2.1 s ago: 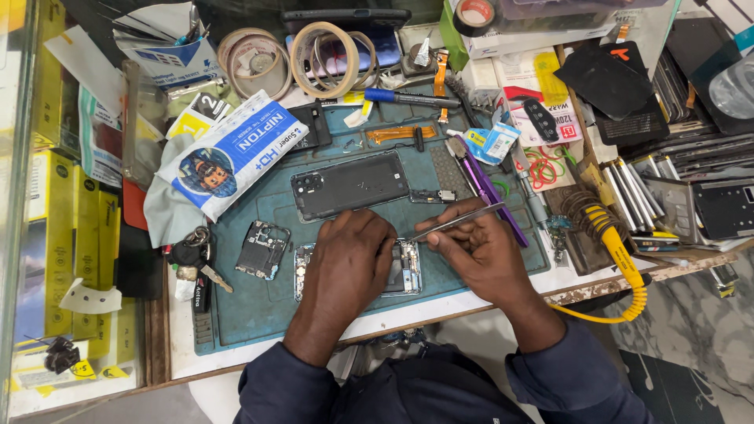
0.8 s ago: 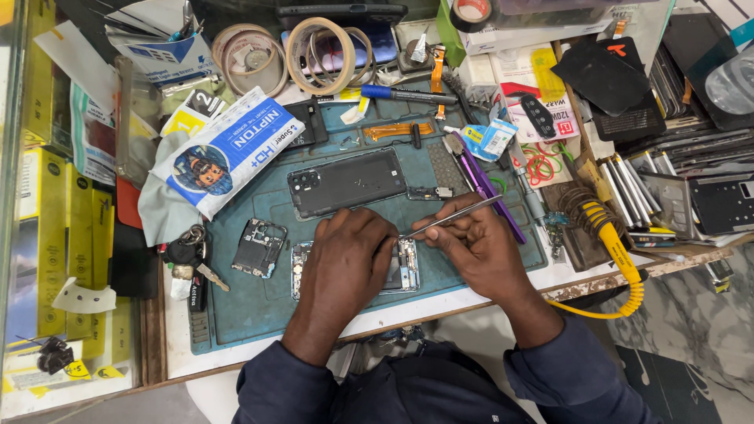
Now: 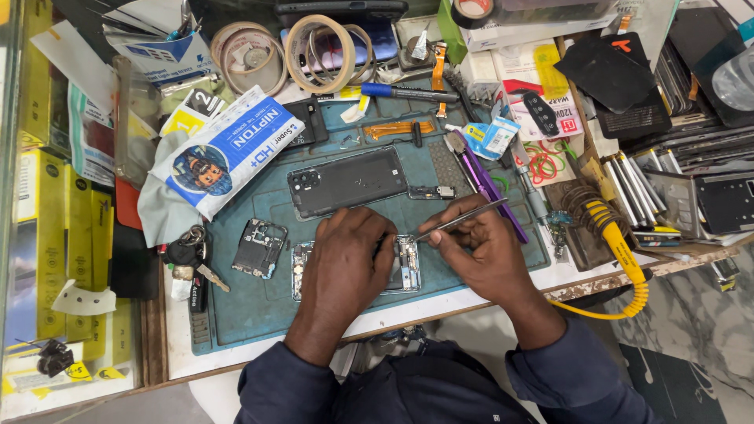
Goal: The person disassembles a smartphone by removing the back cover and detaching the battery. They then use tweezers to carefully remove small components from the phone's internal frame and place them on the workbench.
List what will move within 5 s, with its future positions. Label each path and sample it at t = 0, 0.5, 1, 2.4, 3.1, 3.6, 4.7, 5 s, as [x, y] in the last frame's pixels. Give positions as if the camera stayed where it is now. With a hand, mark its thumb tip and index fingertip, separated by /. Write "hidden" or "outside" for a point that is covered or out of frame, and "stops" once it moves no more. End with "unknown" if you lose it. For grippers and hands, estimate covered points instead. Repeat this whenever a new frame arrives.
opened smartphone frame: [356, 267] [357, 266] [356, 266] [361, 264] [374, 248] [385, 249] [385, 241] [387, 242]
metal tweezers: [462, 218] [463, 219] [462, 220] [492, 213] [467, 187] [449, 168] [430, 175] [433, 176]
left hand: [391, 240]/[391, 236] [395, 243]/[398, 234] [394, 236]/[394, 232] [384, 302]/[376, 218] [394, 279]/[367, 203] [361, 230]/[354, 190] [349, 204]/[359, 191] [351, 202]/[361, 190]
right hand: [436, 238]/[447, 220] [437, 238]/[448, 220] [435, 240]/[446, 222] [465, 224]/[468, 211] [407, 249]/[403, 237] [407, 188]/[402, 185] [386, 199]/[384, 170] [385, 202]/[384, 173]

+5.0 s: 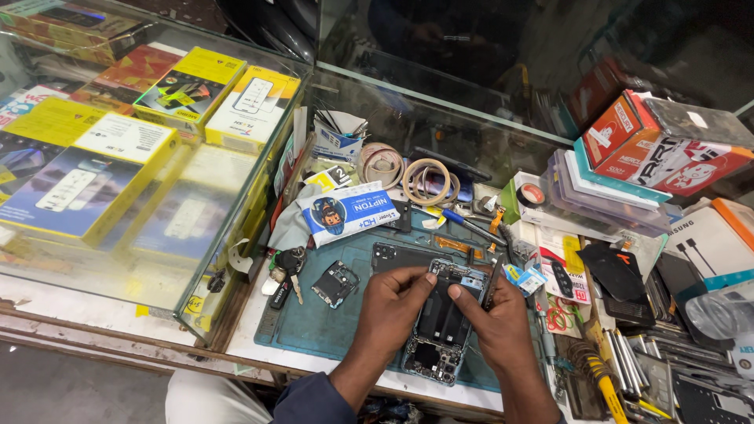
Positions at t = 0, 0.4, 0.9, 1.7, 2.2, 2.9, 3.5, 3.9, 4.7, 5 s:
metal tweezers: [494, 284] [493, 285] [493, 286] [494, 297] [503, 290] [503, 289] [501, 289] [501, 290] [504, 295] [508, 280]
left hand: [433, 278]/[438, 275] [432, 278]/[439, 276] [432, 279]/[439, 278] [432, 280]/[439, 281] [426, 278]/[448, 274] [436, 280]/[447, 277] [432, 279]/[444, 284] [441, 286]/[446, 280] [450, 290]/[447, 279] [449, 296]/[448, 274]
right hand: [453, 290]/[456, 271] [453, 291]/[457, 273] [453, 295]/[457, 277] [451, 303]/[460, 281] [462, 294]/[466, 277] [461, 295]/[466, 277] [460, 296]/[462, 279] [459, 298]/[464, 279] [463, 300]/[468, 279] [474, 288]/[485, 261]

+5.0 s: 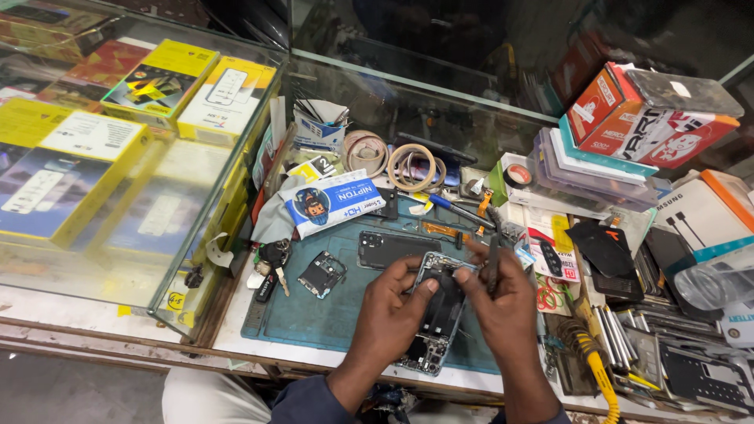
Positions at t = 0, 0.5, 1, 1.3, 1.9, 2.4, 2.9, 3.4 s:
opened smartphone frame: [435, 313] [423, 305] [413, 296] [413, 295] [415, 296] [417, 297] stops
metal tweezers: [492, 264] [474, 281] [445, 285] [441, 288] [444, 291] [443, 293] [456, 295] [488, 296]
left hand: [434, 283]/[432, 261] [412, 275]/[408, 262] [403, 274]/[400, 249] [401, 272]/[401, 254] [403, 273]/[405, 255] [402, 275]/[404, 257] stops
right hand: [459, 274]/[469, 247] [451, 277]/[449, 262] [418, 278]/[420, 264] [415, 279]/[419, 270] [417, 281]/[419, 271] [416, 282]/[419, 274] [425, 281]/[431, 276] [469, 277]/[463, 253]

